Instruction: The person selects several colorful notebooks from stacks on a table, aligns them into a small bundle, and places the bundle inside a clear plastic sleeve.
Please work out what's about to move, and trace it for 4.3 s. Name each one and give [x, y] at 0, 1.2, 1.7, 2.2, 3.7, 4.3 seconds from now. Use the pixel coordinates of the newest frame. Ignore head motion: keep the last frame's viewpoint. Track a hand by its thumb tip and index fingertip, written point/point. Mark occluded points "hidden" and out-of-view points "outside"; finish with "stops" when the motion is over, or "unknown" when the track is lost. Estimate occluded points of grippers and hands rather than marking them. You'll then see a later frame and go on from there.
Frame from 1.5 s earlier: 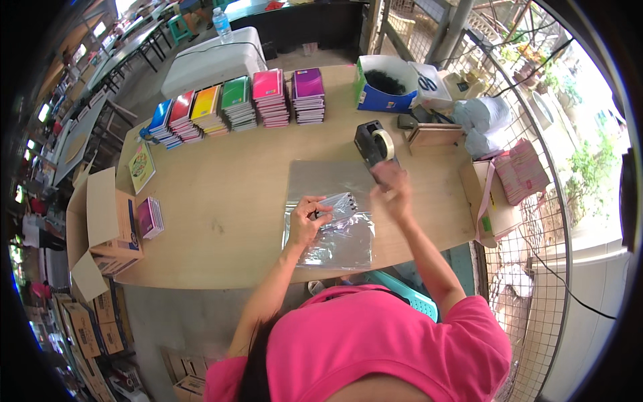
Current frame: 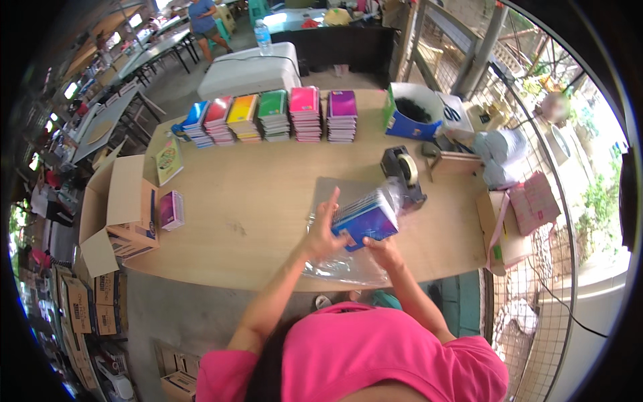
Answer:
plastic-wrapped bundle of notebooks: [365, 219] [345, 222] [344, 223] [349, 223] [342, 220] [355, 226]
left hand: [350, 233]/[335, 189] [347, 238]/[325, 218] [339, 246]/[329, 220] [331, 250]/[353, 231] [353, 223]/[337, 203] [350, 226]/[350, 224]
right hand: [366, 239]/[363, 219] [361, 239]/[362, 212] [370, 230]/[361, 227] [368, 216]/[366, 216] [353, 219]/[352, 214] [417, 191]/[420, 188]

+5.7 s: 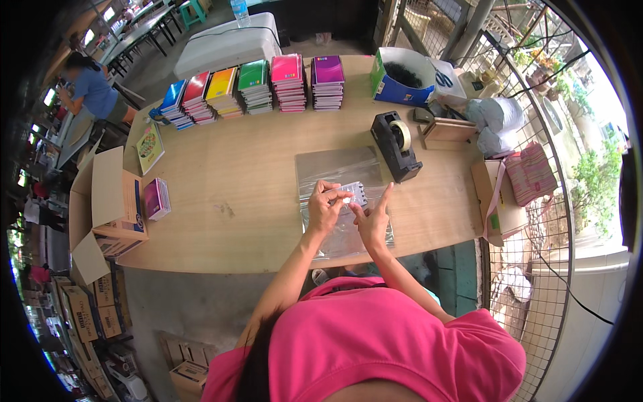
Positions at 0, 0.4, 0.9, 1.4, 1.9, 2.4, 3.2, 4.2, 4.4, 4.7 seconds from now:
plastic-wrapped bundle of notebooks: [350, 196] [344, 208] [242, 188] [171, 188] stops
clear plastic sleeve: hidden hidden [342, 202] [342, 202] [342, 202] [343, 208] [340, 202] [309, 172] [313, 182] [329, 205]
left hand: [343, 202]/[349, 189] [337, 223]/[349, 210] [333, 247]/[334, 228] [334, 258]/[337, 240] [323, 262]/[330, 242] [338, 226]/[335, 200] [313, 219]/[317, 196] [299, 219]/[304, 191] [294, 219]/[299, 200] [310, 226]/[325, 212]
right hand: [353, 207]/[394, 185] [368, 201]/[374, 201] [255, 181]/[255, 165] [228, 203]/[227, 177] [369, 267]/[361, 238] [373, 266]/[362, 246] [387, 252]/[365, 230] [378, 217]/[382, 194] [369, 209]/[376, 182] [343, 224]/[320, 196]

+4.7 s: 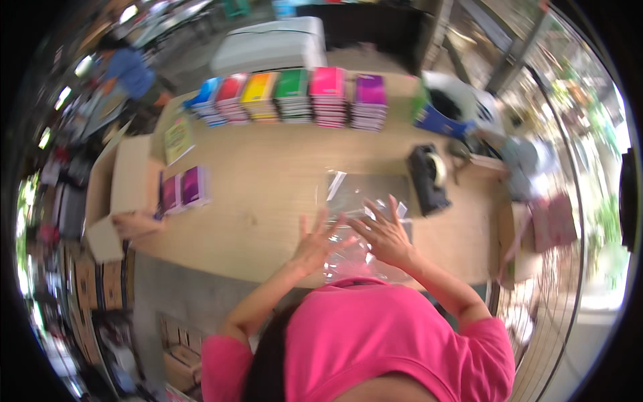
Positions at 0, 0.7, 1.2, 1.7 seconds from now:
clear plastic sleeve: [360, 229] [376, 238] [373, 236] [374, 226]
left hand: [337, 246]/[355, 236] [355, 274]/[364, 241] [338, 296]/[352, 250] [331, 266]/[352, 243]
right hand: [370, 251]/[354, 220] [380, 290]/[380, 252] [401, 295]/[384, 279] [416, 275]/[401, 264]

